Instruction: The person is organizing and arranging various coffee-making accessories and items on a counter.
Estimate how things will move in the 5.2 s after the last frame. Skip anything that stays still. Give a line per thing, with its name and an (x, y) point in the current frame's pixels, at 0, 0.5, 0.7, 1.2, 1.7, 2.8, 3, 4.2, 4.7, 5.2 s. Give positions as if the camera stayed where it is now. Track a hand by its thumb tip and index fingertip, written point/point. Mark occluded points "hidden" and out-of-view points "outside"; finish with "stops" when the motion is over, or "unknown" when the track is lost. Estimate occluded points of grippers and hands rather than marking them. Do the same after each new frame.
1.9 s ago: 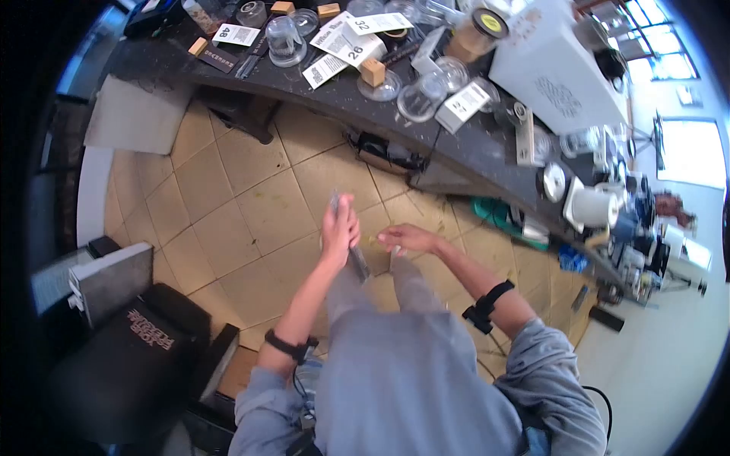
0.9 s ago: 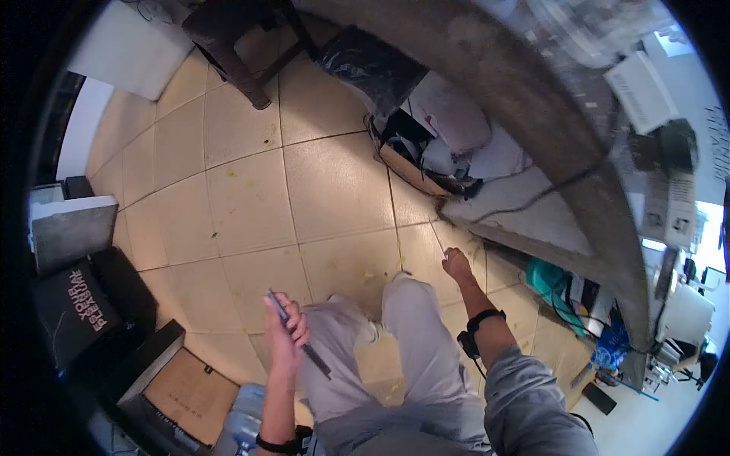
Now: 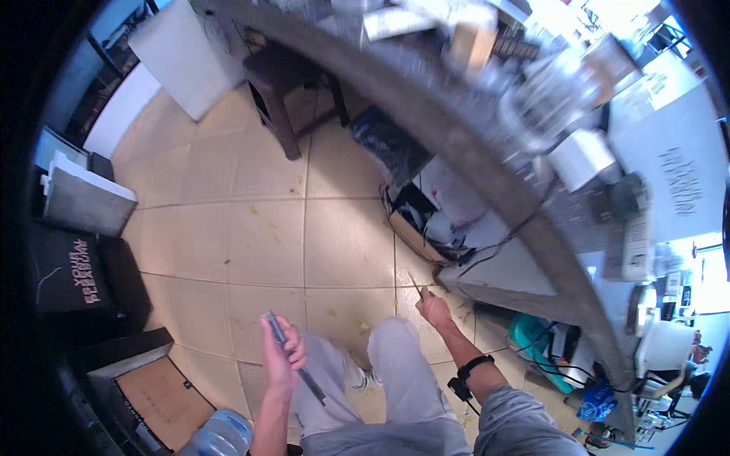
bundle of wrapped black straws: (297, 359) outside outside (145, 453) (87, 217) outside outside (249, 4) (257, 2) (259, 2)
left hand: (260, 319)/(283, 329) (197, 449)/(235, 449) (181, 453)/outside (78, 367)/(98, 356) (89, 131)/(92, 115) outside outside outside outside outside
right hand: (420, 302)/(424, 297) outside outside outside (94, 305)/(126, 332) outside outside (294, 9)/(305, 15) (306, 15)/(320, 19) (305, 17)/(318, 19)

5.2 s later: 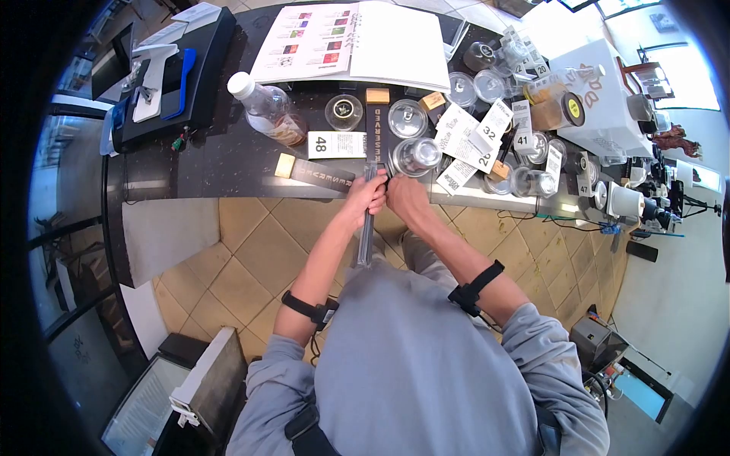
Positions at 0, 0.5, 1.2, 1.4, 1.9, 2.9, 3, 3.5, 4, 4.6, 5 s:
bundle of wrapped black straws: (367, 217) (369, 221) (372, 214) (379, 207) (370, 189) (579, 294) (586, 303) (604, 311) (617, 311) (633, 309) (645, 297)
small bunch of wrapped straws: (389, 164) (392, 160) (394, 190) (389, 204) hidden hidden hidden hidden hidden hidden hidden
left hand: (384, 176)/(386, 172) (390, 181)/(390, 186) (391, 168)/(385, 180) (388, 166)/(381, 179) (370, 150)/(373, 169) (602, 265)/(602, 257) (608, 276)/(605, 275) (615, 297)/(609, 296) (625, 303)/(619, 300) (638, 305)/(634, 302) (650, 291)/(645, 289)
right hand: (389, 192)/(398, 188) (392, 194)/(401, 195) (392, 222)/(404, 226) (385, 234)/(397, 234) (384, 228)/(397, 213) (575, 313)/(569, 304) (583, 318)/(579, 308) (606, 323)/(602, 318) (621, 323)/(617, 319) (636, 317)/(634, 314) (646, 304)/(645, 302)

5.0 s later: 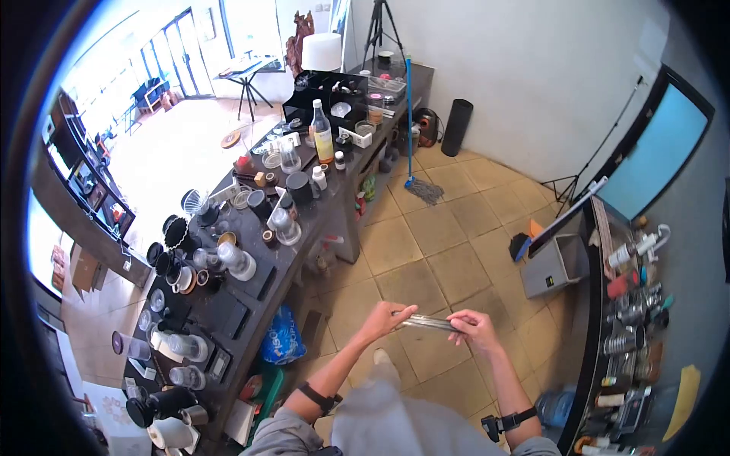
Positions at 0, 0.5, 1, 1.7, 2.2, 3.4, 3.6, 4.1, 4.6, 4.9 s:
bundle of wrapped black straws: (431, 323) (418, 191) (395, 115) (330, 52) (309, 69) (304, 79) (304, 79) (304, 79) hidden hidden
left hand: (414, 309)/(407, 315) (402, 183)/(398, 192) (378, 112)/(375, 122) (332, 78)/(328, 73) (323, 81)/(319, 82) (313, 94)/(312, 96) (308, 106)/(306, 106) (341, 133)/(336, 134) (459, 251)/(460, 250) (509, 292)/(509, 288)
right hand: (451, 325)/(448, 322) (433, 187)/(429, 188) (407, 111)/(401, 109) (343, 48)/(339, 48) (317, 63)/(315, 64) (304, 60)/(302, 61) (309, 52)/(307, 56) (346, 86)/(343, 91) (400, 175)/(401, 181) (406, 218)/(408, 218)

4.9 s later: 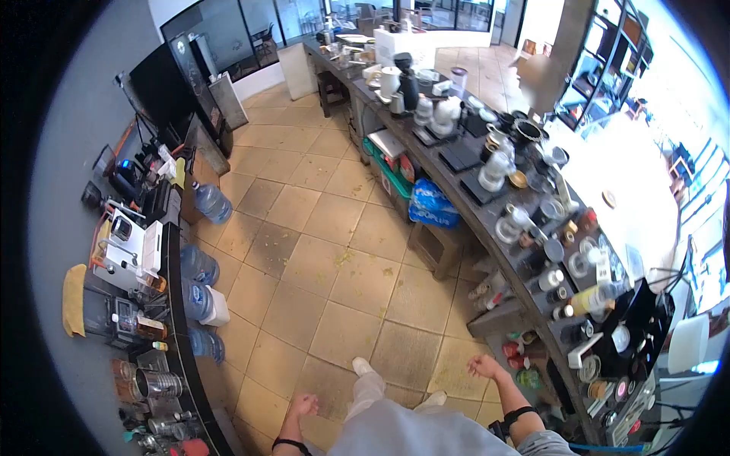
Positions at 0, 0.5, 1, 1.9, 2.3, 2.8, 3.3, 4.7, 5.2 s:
left hand: (314, 391)/(317, 397) (274, 310)/(278, 312) (251, 256)/(255, 259) (258, 145)/(260, 148) (261, 128)/(262, 131) (265, 113)/(266, 115) (305, 56)/(306, 58) (329, 41)/(335, 39) (331, 51)/(336, 54)
right hand: (469, 362)/(467, 366) (413, 303)/(412, 307) (381, 245)/(384, 248) (336, 140)/(335, 144) (331, 130)/(332, 134) (318, 77)/(320, 80) (326, 52)/(327, 54) (344, 51)/(343, 53) (345, 51)/(344, 54)

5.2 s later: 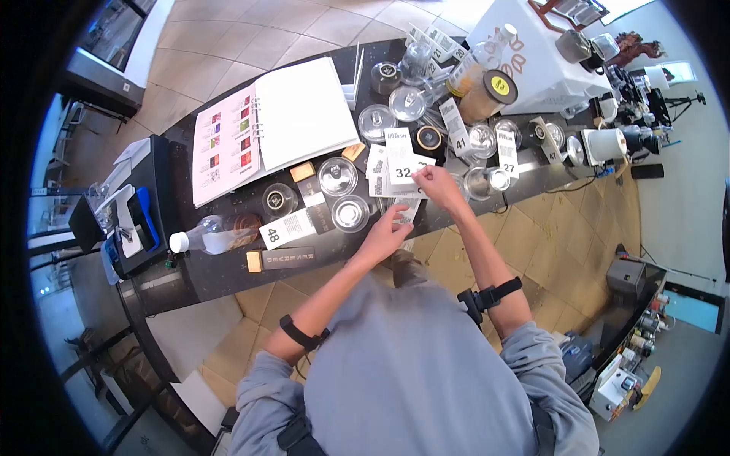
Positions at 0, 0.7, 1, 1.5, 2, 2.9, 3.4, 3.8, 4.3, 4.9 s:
white table number stand 32: (400, 156) (396, 159) (395, 157) (394, 157) (396, 156) (394, 157) (389, 158) (388, 156) (389, 150) (526, 181)
white table number stand 26: (401, 187) (401, 187) (401, 187) (401, 187) (401, 187) (408, 188) (404, 186) (405, 187) (408, 195) (484, 228)
left hand: (415, 226)/(410, 208) (403, 190)/(395, 196) (400, 187)/(395, 196) (397, 186)/(395, 194) (390, 188)/(386, 193) (396, 189)/(384, 184) (398, 189)/(382, 182) (400, 188)/(382, 182) (401, 192)/(392, 184) (490, 220)/(491, 202)
right hand: (412, 175)/(419, 181) (409, 180)/(419, 168) (408, 185)/(416, 174) (401, 185)/(404, 172) (403, 179)/(408, 172) (403, 173)/(405, 171) (397, 172)/(393, 156) (394, 156)/(394, 151) (396, 158)/(408, 137) (532, 187)/(521, 180)

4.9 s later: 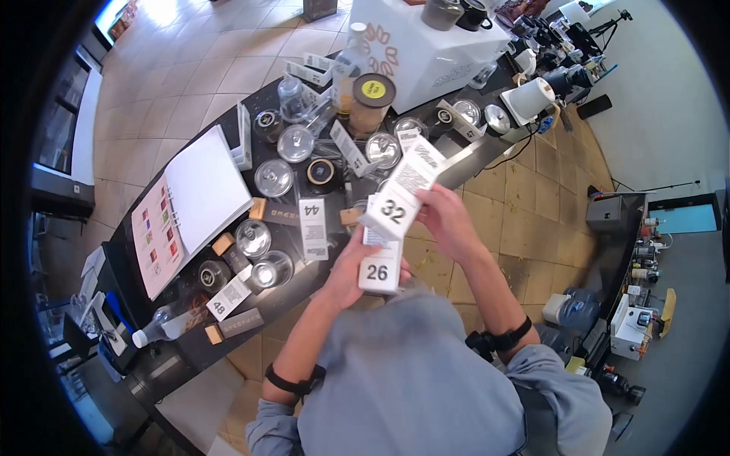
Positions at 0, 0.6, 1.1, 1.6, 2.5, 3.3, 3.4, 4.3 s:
white table number stand 32: (405, 189) (484, 159) (481, 153) stops
white table number stand 26: (380, 253) (466, 192) (458, 177) (456, 168) (454, 159) (451, 156) (452, 154) (441, 164)
white table number stand 33: hidden hidden hidden (439, 173) (432, 158) (436, 156) (441, 155) (430, 169)
left hand: (379, 245)/(383, 222) (465, 184)/(462, 182) (451, 166)/(448, 162) (445, 161)/(442, 155) (460, 175)/(442, 155) (472, 188)/(472, 169) (473, 191)/(473, 174) (322, 242)/(311, 231)
right hand: (418, 192)/(406, 187) (492, 160)/(486, 164) (476, 160)/(468, 176) (462, 166)/(461, 176) (457, 160)/(452, 163) (460, 169)/(453, 177) (459, 167)/(454, 178) (353, 215)/(358, 216)

